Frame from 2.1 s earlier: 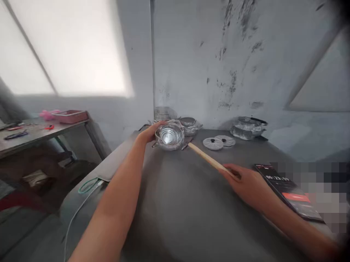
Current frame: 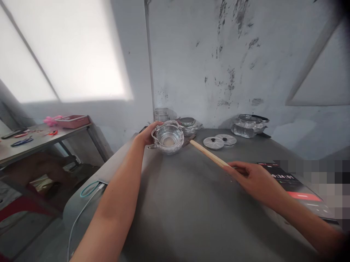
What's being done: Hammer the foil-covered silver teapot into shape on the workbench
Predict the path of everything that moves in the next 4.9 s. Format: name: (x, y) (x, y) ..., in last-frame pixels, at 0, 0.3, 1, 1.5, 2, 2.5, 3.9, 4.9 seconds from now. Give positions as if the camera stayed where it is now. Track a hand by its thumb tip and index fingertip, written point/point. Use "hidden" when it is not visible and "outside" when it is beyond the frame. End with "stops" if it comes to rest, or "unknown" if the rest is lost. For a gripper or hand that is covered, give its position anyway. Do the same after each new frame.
foil-covered silver teapot: (169, 138) (170, 138) (176, 141) (182, 143) (182, 143) (181, 143) (168, 140) (170, 139)
wooden-handled hammer: (212, 156) (212, 157) (211, 162) (210, 166) (204, 170) (198, 168) (207, 151) (205, 155)
left hand: (163, 123)/(163, 129) (166, 123)/(167, 129) (174, 136)/(178, 125) (182, 152)/(189, 127) (185, 155)/(192, 127) (187, 151)/(190, 126) (164, 127)/(164, 133) (171, 128)/(170, 130)

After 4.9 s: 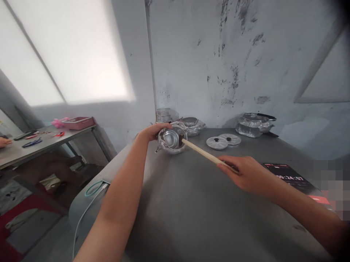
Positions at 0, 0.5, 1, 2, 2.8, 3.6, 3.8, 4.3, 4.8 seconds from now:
foil-covered silver teapot: (172, 140) (180, 143) (187, 147) (185, 145) (184, 144) (182, 143) (183, 144) (182, 144) (187, 142)
wooden-handled hammer: (208, 156) (206, 164) (209, 168) (204, 169) (203, 168) (201, 167) (201, 167) (203, 166) (207, 165)
left hand: (173, 128)/(172, 131) (184, 146)/(188, 127) (193, 163)/(197, 131) (191, 158)/(193, 128) (191, 155)/(192, 128) (189, 153)/(192, 128) (189, 153)/(192, 128) (189, 153)/(192, 129) (197, 153)/(191, 126)
right hand: (218, 166)/(217, 169) (215, 172)/(221, 181) (212, 174)/(222, 184) (207, 174)/(211, 184) (207, 174)/(211, 183) (206, 173)/(209, 184) (206, 174)/(210, 185) (208, 171)/(213, 183) (215, 171)/(214, 174)

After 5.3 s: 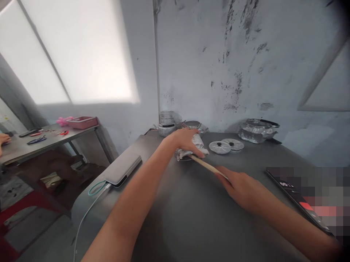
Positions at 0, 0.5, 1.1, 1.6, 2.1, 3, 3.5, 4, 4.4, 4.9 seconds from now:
wooden-handled hammer: (211, 168) (215, 169) stops
right hand: (218, 174)/(217, 179) (230, 180)/(218, 168) (227, 182)/(227, 182) (226, 182)/(226, 182) (226, 182)/(225, 183) (225, 181)/(222, 180) stops

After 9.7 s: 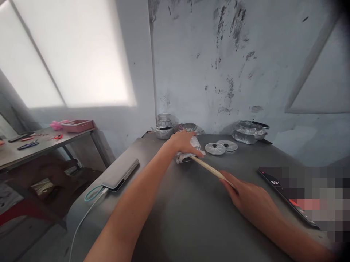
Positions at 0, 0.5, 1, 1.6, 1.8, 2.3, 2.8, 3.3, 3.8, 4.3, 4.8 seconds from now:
wooden-handled hammer: (214, 171) (211, 173) (209, 173) (204, 174) stops
right hand: (223, 183)/(220, 176) (223, 182)/(220, 178) (221, 184)/(217, 182) (209, 181)/(205, 178) (209, 183)/(201, 168) (208, 183)/(199, 165) (208, 184)/(199, 166) (209, 184)/(199, 165) (208, 183)/(199, 165) stops

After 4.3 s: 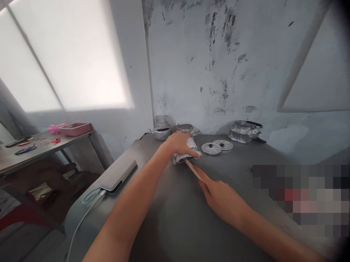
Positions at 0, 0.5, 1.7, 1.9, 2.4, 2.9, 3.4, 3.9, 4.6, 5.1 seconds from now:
right hand: (203, 181)/(194, 164) (203, 180)/(195, 163) (204, 182)/(194, 165) (205, 180)/(194, 164) (205, 181)/(194, 165) (206, 181)/(195, 167) (205, 182)/(195, 165) (205, 181)/(195, 166) (206, 178)/(196, 166) (206, 180)/(205, 184)

